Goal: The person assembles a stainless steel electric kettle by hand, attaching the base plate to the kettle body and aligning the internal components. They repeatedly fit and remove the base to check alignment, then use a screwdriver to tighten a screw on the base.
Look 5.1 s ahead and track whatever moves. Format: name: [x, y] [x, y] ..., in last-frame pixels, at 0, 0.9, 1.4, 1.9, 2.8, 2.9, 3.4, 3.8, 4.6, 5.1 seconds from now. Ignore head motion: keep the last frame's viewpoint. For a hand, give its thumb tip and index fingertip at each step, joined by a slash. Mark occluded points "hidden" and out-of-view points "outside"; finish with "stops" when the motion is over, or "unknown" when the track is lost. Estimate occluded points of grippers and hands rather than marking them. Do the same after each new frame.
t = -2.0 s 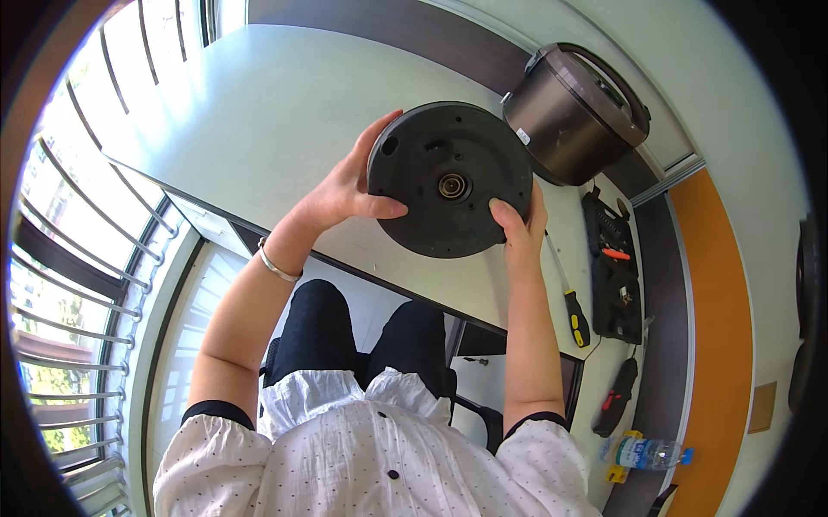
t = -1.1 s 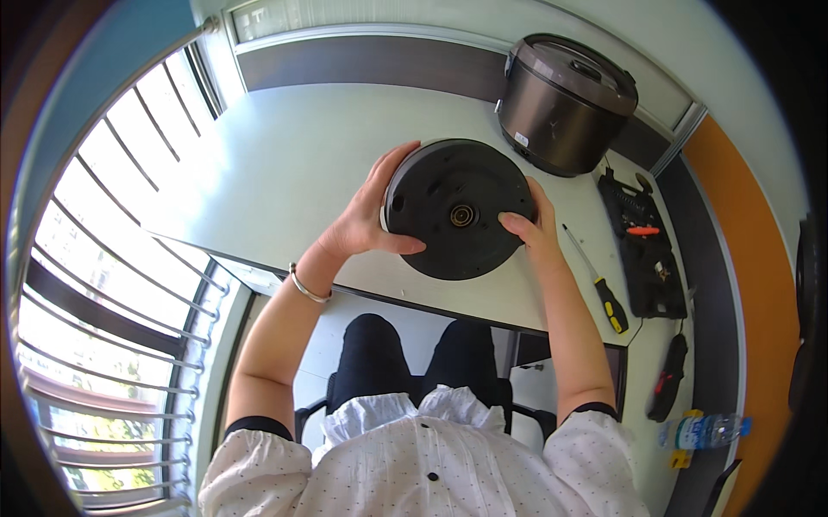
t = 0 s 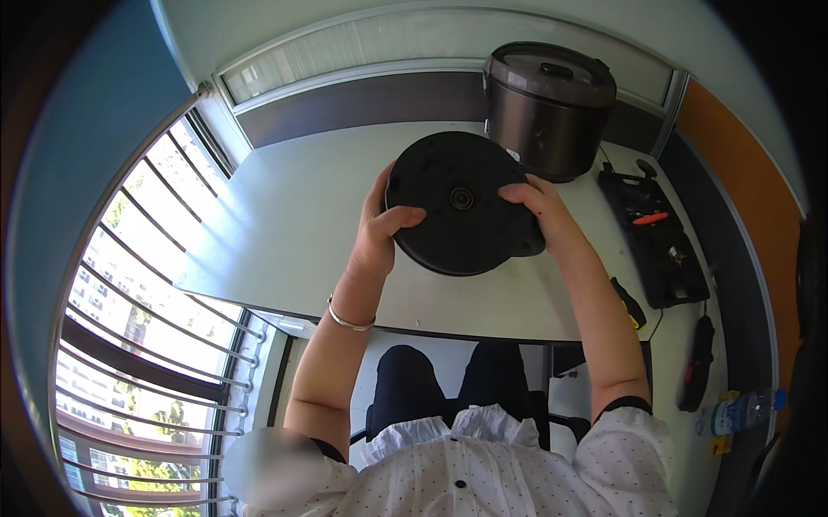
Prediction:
left hand: [411, 211]/[415, 164] [426, 203]/[429, 168] [424, 205]/[428, 167] [418, 195]/[429, 154] [422, 194]/[435, 162] [423, 193]/[437, 162] [421, 187]/[438, 163] [417, 186]/[441, 167] stops
right hand: [506, 188]/[495, 189] [515, 202]/[503, 192] [513, 206]/[502, 194] [512, 185]/[497, 188] [513, 192]/[502, 196] [515, 191]/[504, 196] [520, 183]/[503, 196] [516, 192]/[506, 210] [583, 262]/[580, 253] [574, 281]/[573, 280]

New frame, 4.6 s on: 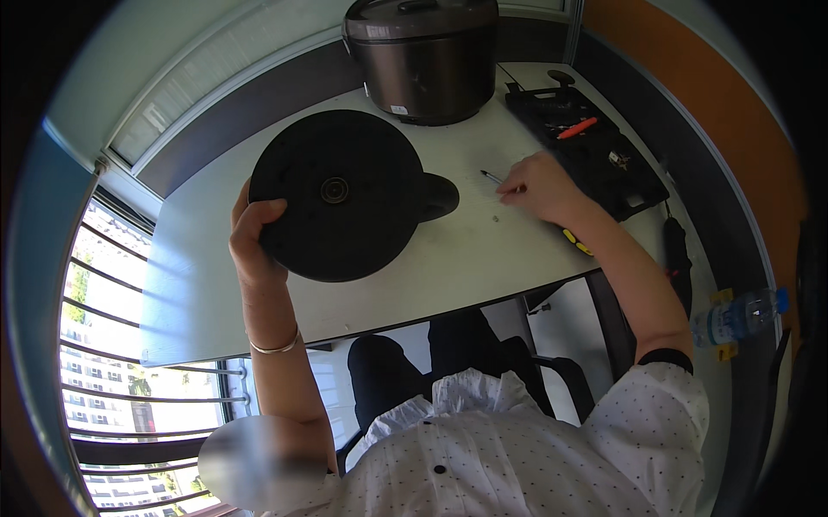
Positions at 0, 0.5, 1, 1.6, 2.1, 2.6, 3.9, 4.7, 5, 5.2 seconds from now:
small silver screw: [495, 218] [494, 204] [492, 189] [387, 182] [373, 178] [373, 181] [378, 182] [354, 191] stops
right hand: [507, 199]/[501, 190] [505, 222]/[503, 221] [499, 190]/[496, 187] [400, 181]/[394, 174] [387, 185]/[381, 171] [387, 188]/[385, 175] [386, 184]/[399, 174] [539, 172]/[545, 164] [666, 222]/[682, 226] [663, 256]/[683, 258]

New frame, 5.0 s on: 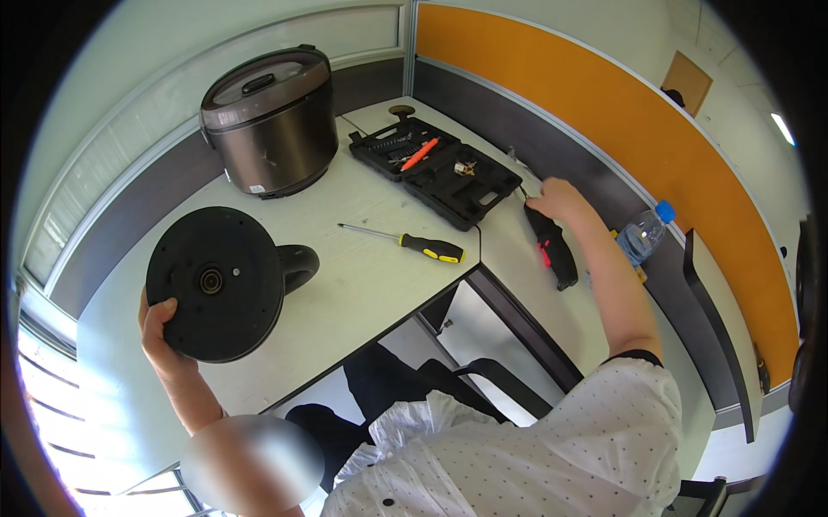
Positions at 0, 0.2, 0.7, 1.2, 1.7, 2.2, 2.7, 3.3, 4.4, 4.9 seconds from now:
black and red electric screwdriver: [551, 243] [548, 240] [552, 234] [530, 229] [378, 288] [361, 294] [362, 289] [343, 306] [362, 289] [368, 280]
right hand: [525, 203]/[544, 200] [533, 233]/[556, 226] [547, 231]/[544, 235] [528, 235]/[520, 208] [390, 294]/[372, 240] [352, 309]/[339, 249] [350, 288]/[350, 246] [301, 317]/[266, 228] [387, 288]/[348, 304] [405, 287]/[374, 255]

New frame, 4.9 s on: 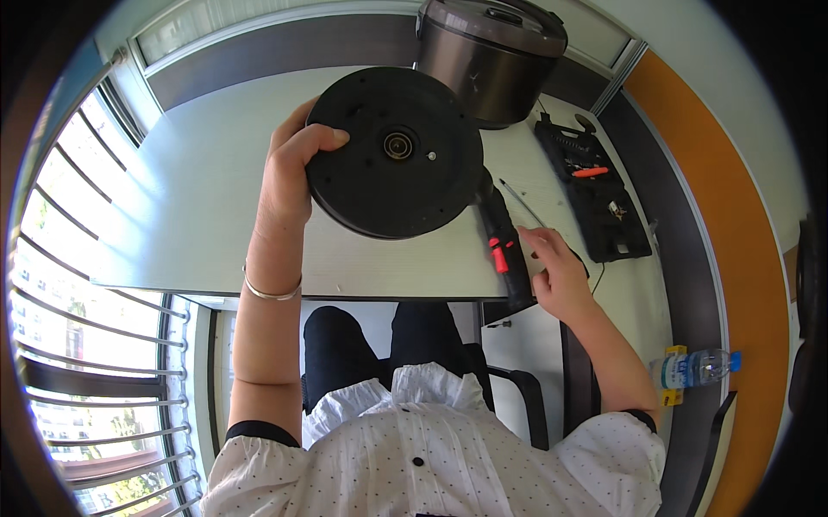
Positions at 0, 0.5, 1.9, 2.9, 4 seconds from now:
black and red electric screwdriver: [503, 246] [511, 239] [580, 218] [510, 242] [497, 259]
right hand: [527, 274]/[524, 230] [512, 262]/[512, 237] [588, 245]/[583, 210] [528, 280]/[542, 227] [528, 291]/[498, 290]

